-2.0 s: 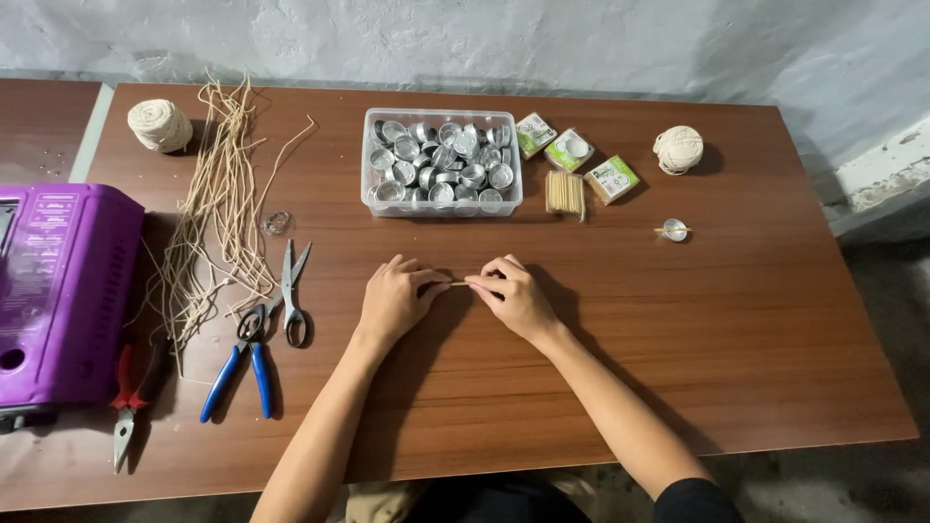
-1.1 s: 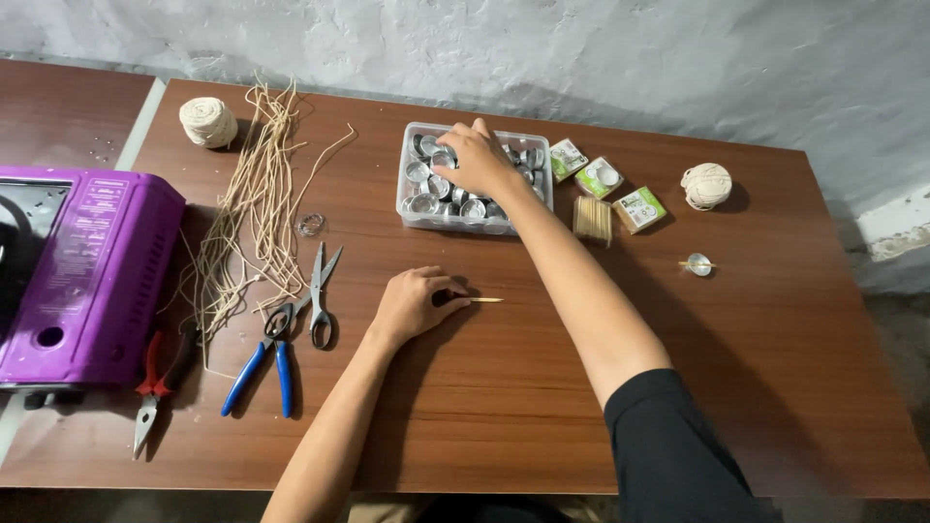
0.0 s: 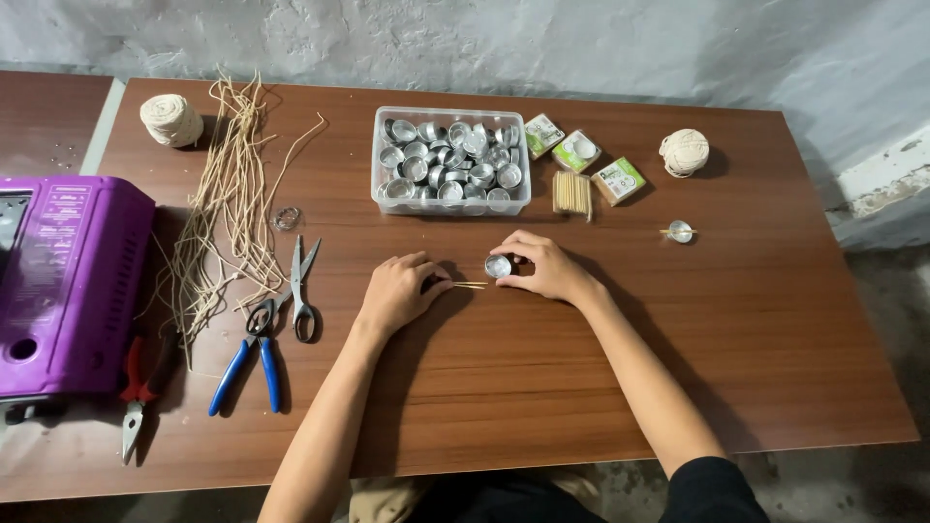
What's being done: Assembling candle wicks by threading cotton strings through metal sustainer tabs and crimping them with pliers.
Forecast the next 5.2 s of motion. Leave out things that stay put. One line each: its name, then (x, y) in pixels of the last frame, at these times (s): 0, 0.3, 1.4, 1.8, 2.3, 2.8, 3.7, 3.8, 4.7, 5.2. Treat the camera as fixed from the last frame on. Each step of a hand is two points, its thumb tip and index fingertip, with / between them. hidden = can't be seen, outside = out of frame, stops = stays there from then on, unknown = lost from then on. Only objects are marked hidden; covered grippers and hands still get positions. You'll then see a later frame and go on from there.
small coil of thin wire: (286, 219) (286, 219) (286, 219) (286, 219) (279, 219) (342, 265) (382, 271) (383, 269) (400, 279) (405, 276)
left hand: (449, 285)/(441, 279) (450, 288)/(441, 280) (456, 297)/(450, 290) (266, 224)/(268, 196) (295, 227)/(279, 206) (362, 275)/(347, 252) (382, 260)/(380, 246) (383, 259)/(378, 247) (396, 277)/(401, 265) (402, 272)/(399, 260)
right hand: (494, 283)/(492, 253) (491, 283)/(490, 252) (488, 294)/(487, 294) (483, 297)/(484, 293) (484, 296)/(487, 294) (409, 287)/(405, 278) (395, 264)/(402, 268) (397, 263)/(403, 269) (411, 263)/(407, 261) (425, 245)/(424, 260)

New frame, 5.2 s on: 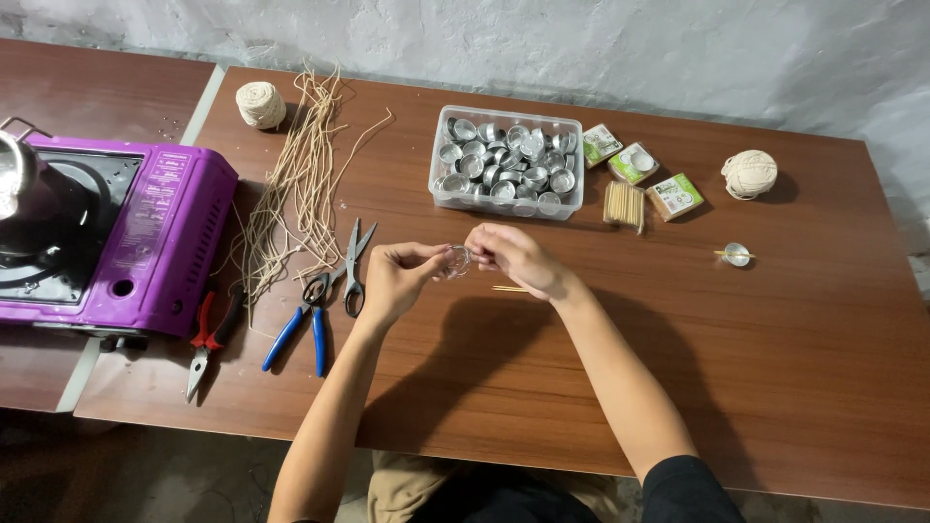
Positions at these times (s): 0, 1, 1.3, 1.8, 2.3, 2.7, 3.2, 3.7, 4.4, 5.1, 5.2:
small coil of thin wire: (455, 261) (442, 250) (439, 247) (416, 240) (411, 244) (386, 268) (288, 301) (241, 330) (388, 270) (504, 255) (506, 259)
blue-handled cutting pliers: (308, 315) (308, 315) (308, 315) (308, 315) (308, 315) (308, 315) (308, 315) (302, 334) (505, 334) (566, 306) (564, 304)
left hand: (453, 257)/(450, 245) (439, 245)/(433, 234) (435, 240)/(426, 227) (416, 235)/(407, 226) (414, 237)/(407, 225) (388, 260)/(377, 252) (291, 291)/(279, 286) (240, 321)/(228, 317) (382, 256)/(383, 257) (518, 253)/(516, 246) (523, 257)/(519, 251)
right hand: (477, 233)/(475, 248) (488, 225)/(492, 200) (494, 220)/(498, 198) (486, 228)/(491, 207) (499, 216)/(502, 198) (483, 230)/(487, 209) (403, 306)/(407, 273) (322, 366)/(288, 343) (498, 347)/(486, 307) (562, 316)/(538, 291) (559, 311)/(535, 291)

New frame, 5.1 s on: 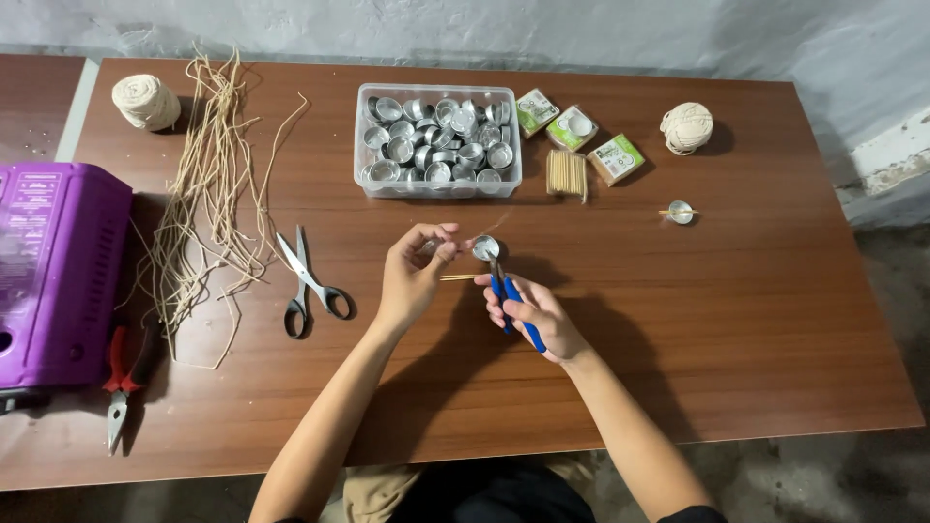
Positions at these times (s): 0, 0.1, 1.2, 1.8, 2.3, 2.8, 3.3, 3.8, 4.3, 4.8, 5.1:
small coil of thin wire: (439, 248) (442, 252) (454, 272) stops
left hand: (454, 243)/(452, 237) (460, 247)/(456, 242) (473, 258)/(467, 251) (473, 258)/(466, 254) (477, 264)/(470, 259) stops
right hand: (507, 305)/(481, 281) (502, 302)/(478, 282) (489, 302)/(480, 299) (484, 299)/(475, 298) (486, 290)/(480, 291) (486, 287)/(483, 294) (490, 283)/(486, 312) (490, 288)/(489, 307) (490, 288)/(489, 306) (492, 285)/(485, 305) (496, 288)/(488, 315)

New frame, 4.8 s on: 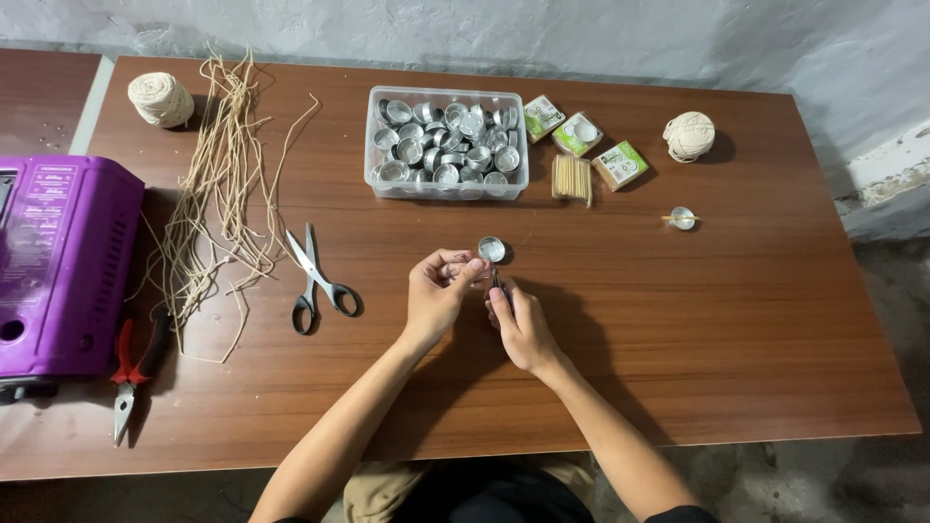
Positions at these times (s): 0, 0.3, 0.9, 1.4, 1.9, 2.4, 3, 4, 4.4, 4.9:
small coil of thin wire: (459, 272) (459, 272) (452, 275) (460, 274) (460, 277) (462, 278) (458, 279) (262, 262) stops
blue-handled cutting pliers: (500, 291) (500, 291) (505, 311) (503, 297) (497, 307) (510, 297) (503, 298) (586, 274) (586, 273) (539, 272)
left hand: (483, 259)/(476, 254) (484, 261)/(477, 256) (482, 272)/(477, 260) (486, 272)/(486, 269) (481, 272)/(482, 277) (494, 280)/(489, 275) (482, 270)/(484, 271) (278, 261)/(274, 249) (259, 256)/(225, 245) (524, 301)/(527, 308)
right hand: (494, 284)/(487, 305) (498, 287)/(490, 314) (500, 289)/(493, 316) (496, 286)/(498, 320) (493, 293)/(487, 321) (499, 289)/(501, 300) (496, 291)/(497, 319) (575, 274)/(597, 260) (571, 280)/(587, 268) (532, 279)/(532, 265)

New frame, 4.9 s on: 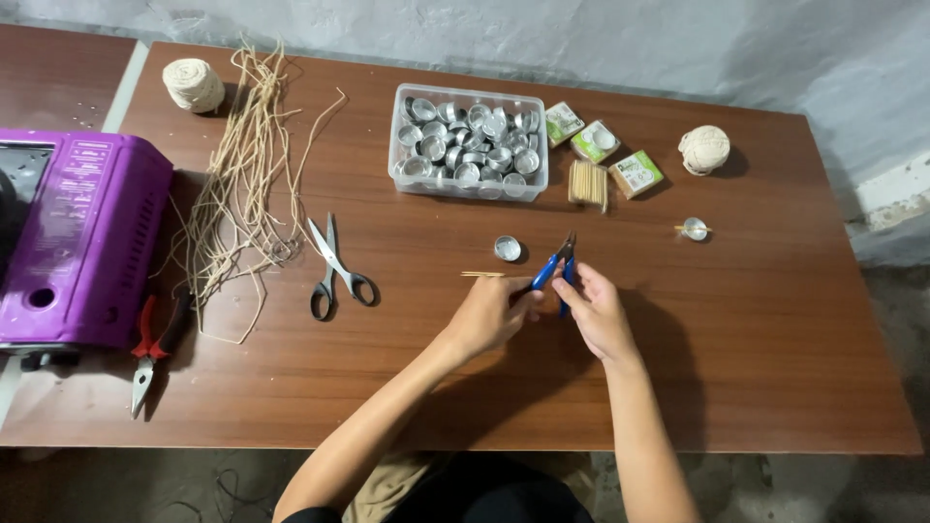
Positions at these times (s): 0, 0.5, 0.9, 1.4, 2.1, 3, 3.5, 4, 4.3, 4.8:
pair of wooden toothpicks: (482, 275) (482, 275) (482, 275) (482, 275) (482, 275) (482, 275) (483, 269) (487, 281) (490, 293) (494, 285)
blue-handled cutting pliers: (558, 270) (268, 279) (267, 304) (271, 294) stops
short piece of thin wire: hidden hidden hidden (536, 287) (482, 293) (501, 277) (463, 250) (465, 249) (466, 251) (471, 258)
left hand: (543, 297)/(545, 304) (241, 317)/(251, 297) (234, 330)/(235, 319) (249, 324)/(238, 317) (484, 309)/(458, 293) (496, 280)/(501, 274) (459, 255)/(461, 255) (462, 254)/(465, 250) (461, 256)/(465, 250) (468, 262)/(471, 255)
right hand: (551, 277)/(551, 264) (545, 283)/(544, 277) (556, 274)/(561, 277) (538, 284)/(537, 288) (490, 303)/(500, 296) (511, 265)/(510, 268) (503, 263)/(498, 252) (494, 279)/(504, 281) (509, 293)/(511, 296) (503, 294)/(508, 291)

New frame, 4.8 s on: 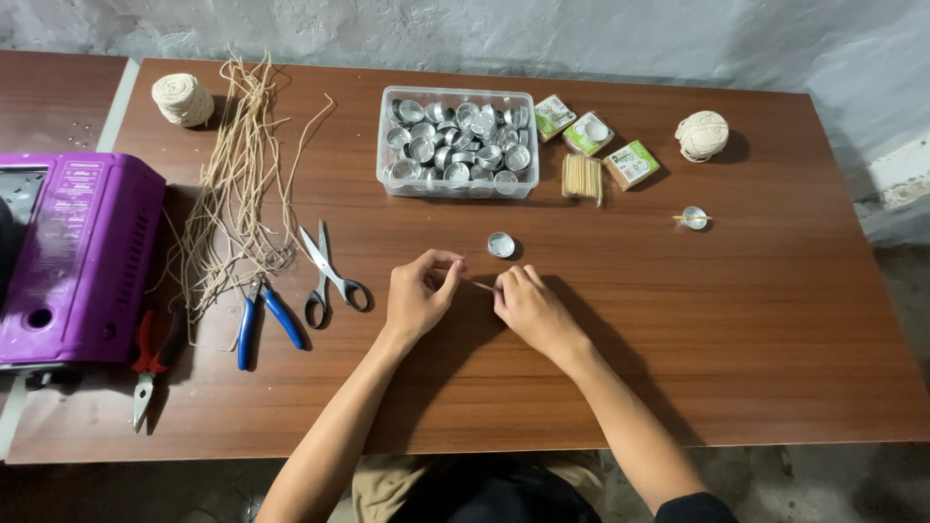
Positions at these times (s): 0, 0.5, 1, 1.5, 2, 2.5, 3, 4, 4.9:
pair of wooden toothpicks: (490, 288) (486, 266) (486, 270) (484, 276) (485, 272) (479, 264) (478, 264) (488, 274) (487, 269)
short piece of thin wire: (464, 261) (473, 272) (478, 273) (480, 272) (482, 272) (472, 276) (473, 278) (489, 276) (486, 269)
left hand: (461, 266)/(463, 259) (474, 274)/(473, 266) (483, 274)/(487, 267) (483, 268)/(484, 267) (481, 275)/(483, 270) (463, 262)/(466, 261) (469, 263)/(466, 261) (491, 279)/(493, 276) (485, 270)/(488, 268)
right hand: (500, 296)/(504, 293) (497, 276)/(493, 271) (496, 280)/(494, 271) (489, 285)/(486, 274) (490, 281)/(485, 275) (488, 282)/(479, 283) (483, 290)/(482, 289) (491, 276)/(495, 273) (498, 270)/(490, 272)

